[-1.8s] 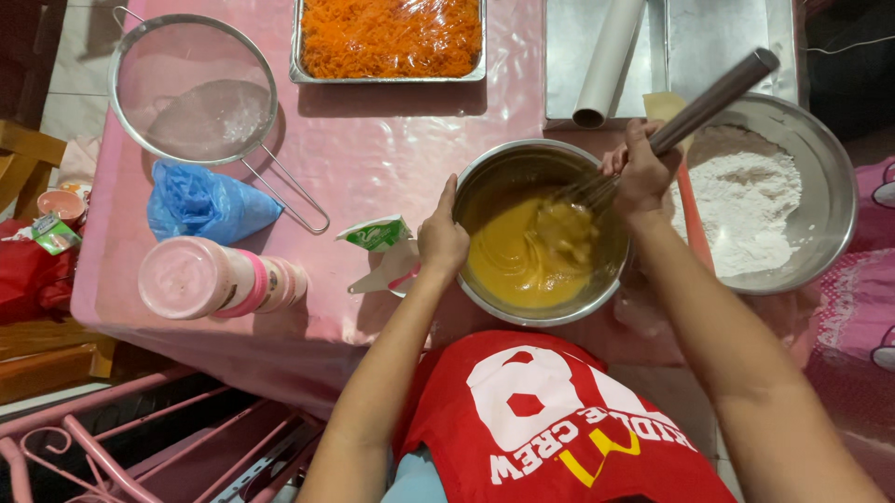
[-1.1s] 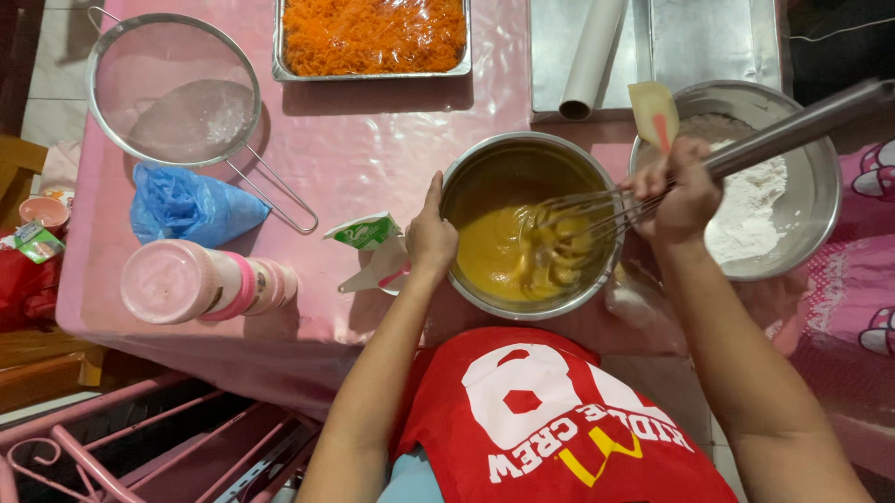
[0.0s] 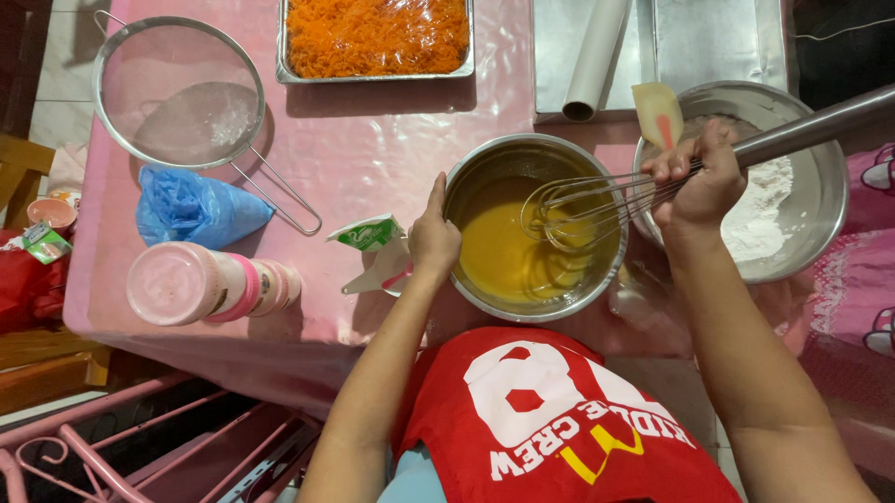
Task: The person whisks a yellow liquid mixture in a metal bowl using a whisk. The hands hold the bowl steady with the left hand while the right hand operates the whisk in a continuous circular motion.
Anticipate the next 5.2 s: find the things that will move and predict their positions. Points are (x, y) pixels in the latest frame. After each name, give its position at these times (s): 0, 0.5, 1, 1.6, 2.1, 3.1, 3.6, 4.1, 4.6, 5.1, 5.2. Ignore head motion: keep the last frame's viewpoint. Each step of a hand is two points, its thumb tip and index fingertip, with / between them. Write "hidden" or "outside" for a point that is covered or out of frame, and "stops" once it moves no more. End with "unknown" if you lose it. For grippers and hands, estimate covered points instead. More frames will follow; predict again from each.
large metal balloon whisk: (724, 159) (601, 174) (655, 136) (686, 174) (635, 173) (602, 185) (623, 199) (707, 188) (718, 169) (586, 175) (613, 169)
right hand: (713, 121)/(695, 163) (576, 150)/(575, 170) (624, 118)/(623, 142) (661, 151)/(661, 182) (643, 143)/(620, 170) (567, 171)/(570, 191) (618, 168)/(611, 190) (707, 155)/(691, 192) (722, 132)/(704, 161) (551, 167)/(560, 181) (579, 157)/(587, 172)

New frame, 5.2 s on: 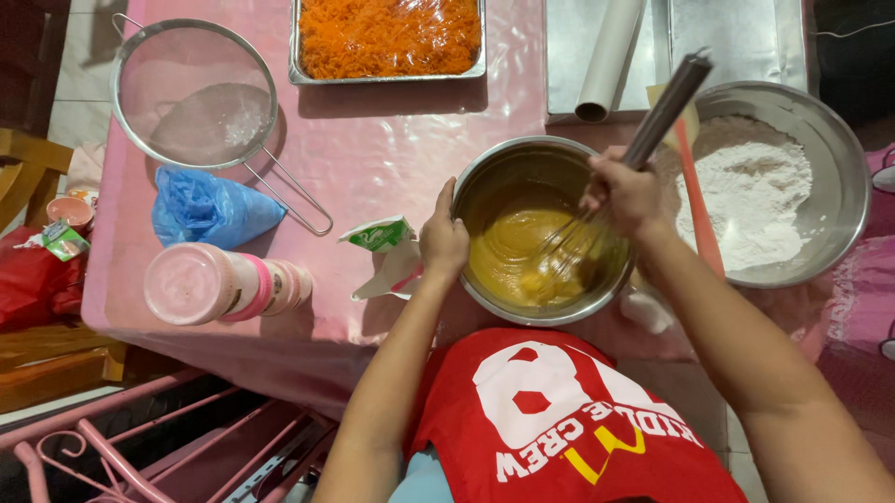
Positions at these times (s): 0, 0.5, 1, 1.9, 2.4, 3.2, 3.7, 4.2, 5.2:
large metal balloon whisk: (626, 169) (625, 185) (678, 222) (661, 228) (663, 225) (669, 218) (669, 218) (670, 219) (659, 213)
left hand: (455, 224)/(453, 181) (455, 224)/(451, 180) (451, 223)/(450, 169) (465, 208)/(452, 167) (458, 220)/(458, 171) (452, 216)/(455, 169) stops
right hand: (592, 157)/(600, 172) (615, 156)/(603, 182) (668, 195)/(667, 211) (646, 201)/(644, 219) (649, 194)/(647, 212) (660, 186)/(657, 205) (659, 186)/(659, 204) (660, 190)/(659, 206) (642, 189)/(648, 204)

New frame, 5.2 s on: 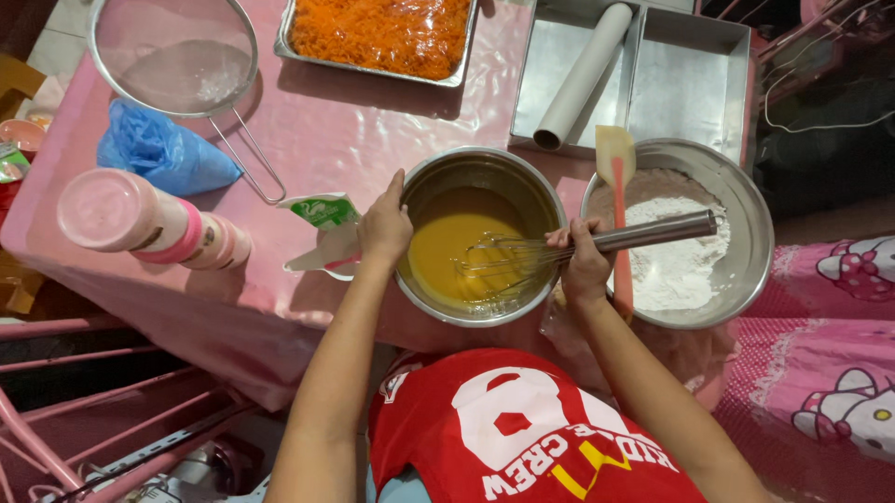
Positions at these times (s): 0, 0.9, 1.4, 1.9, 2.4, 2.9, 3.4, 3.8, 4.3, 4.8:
large metal balloon whisk: (587, 243) (568, 196) (596, 202) (545, 216) (566, 192) (604, 192) (563, 228) (655, 212) (543, 182) (596, 175)
right hand: (576, 218)/(579, 233) (578, 168)/(563, 183) (571, 179)/(569, 203) (528, 193)/(527, 213) (569, 159)/(559, 182) (580, 166)/(580, 192) (546, 201)/(547, 218) (659, 177)/(645, 203) (532, 158)/(525, 178) (577, 147)/(571, 166)

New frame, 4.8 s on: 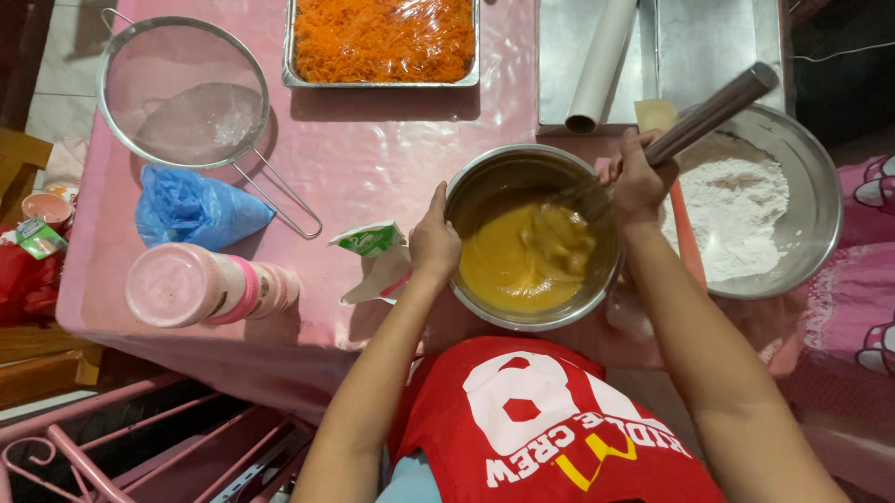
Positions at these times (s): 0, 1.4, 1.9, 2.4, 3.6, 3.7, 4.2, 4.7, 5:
large metal balloon whisk: (653, 154) (640, 164) (604, 200) (621, 167) (606, 184) (638, 183) (709, 165) (613, 175) (587, 182)
right hand: (629, 127)/(624, 149) (606, 149)/(609, 171) (580, 178)/(578, 200) (617, 137)/(613, 154) (572, 176)/(579, 188) (615, 168)/(622, 176) (698, 137)/(694, 156) (610, 147)/(606, 164) (553, 170)/(562, 183)

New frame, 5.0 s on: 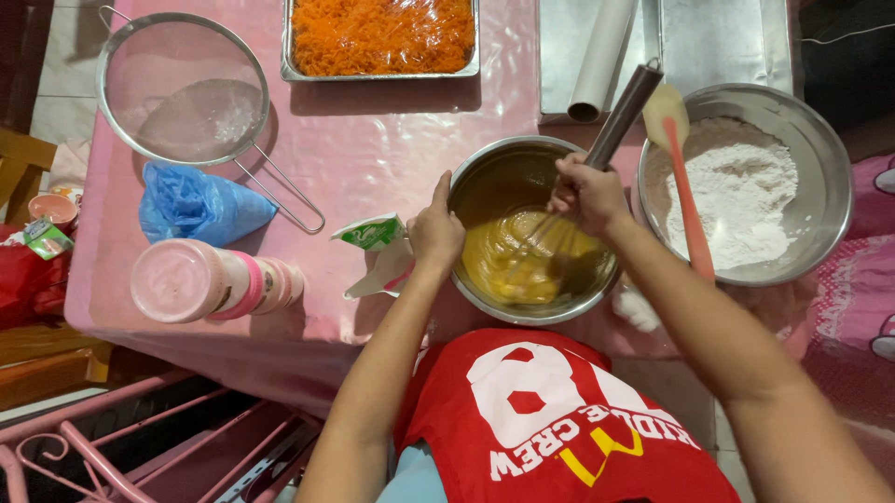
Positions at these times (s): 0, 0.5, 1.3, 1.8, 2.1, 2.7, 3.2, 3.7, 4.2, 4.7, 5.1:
large metal balloon whisk: (590, 170) (609, 149) (661, 182) (660, 185) (660, 185) (660, 187) (659, 188) (659, 188) (659, 188) (663, 194) (619, 174)
right hand: (555, 160)/(565, 172) (602, 120)/(596, 141) (642, 155)/(640, 176) (641, 158)/(642, 179) (642, 159)/(644, 176) (642, 161)/(645, 177) (643, 161)/(645, 177) (643, 161)/(646, 179) (642, 162)/(645, 179) (652, 165)/(655, 180) (612, 147)/(608, 161)

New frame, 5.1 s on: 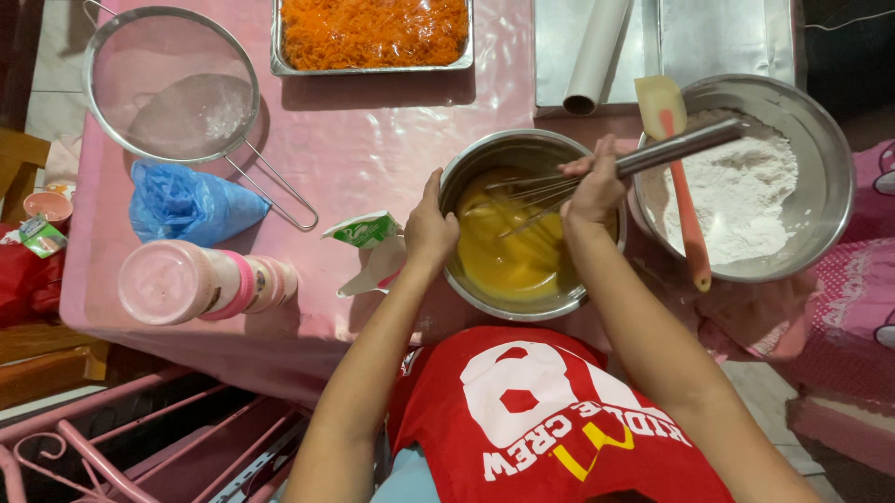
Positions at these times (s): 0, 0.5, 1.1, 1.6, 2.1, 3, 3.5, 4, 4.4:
large metal balloon whisk: (615, 166) (669, 155) (623, 178) (613, 181) (661, 198) (657, 210) stops
left hand: (448, 219)/(438, 171) (444, 218)/(439, 174) (443, 218)/(439, 175) (443, 218)/(438, 175) (445, 218)/(439, 174) (450, 212)/(440, 172) (457, 212)/(440, 175) (467, 234)/(446, 179) (470, 247)/(452, 197)
right hand: (609, 139)/(604, 154) (631, 137)/(636, 164) (594, 163)/(606, 183) (593, 153)/(590, 174) (643, 172)/(646, 193) (645, 181)/(648, 198) stops

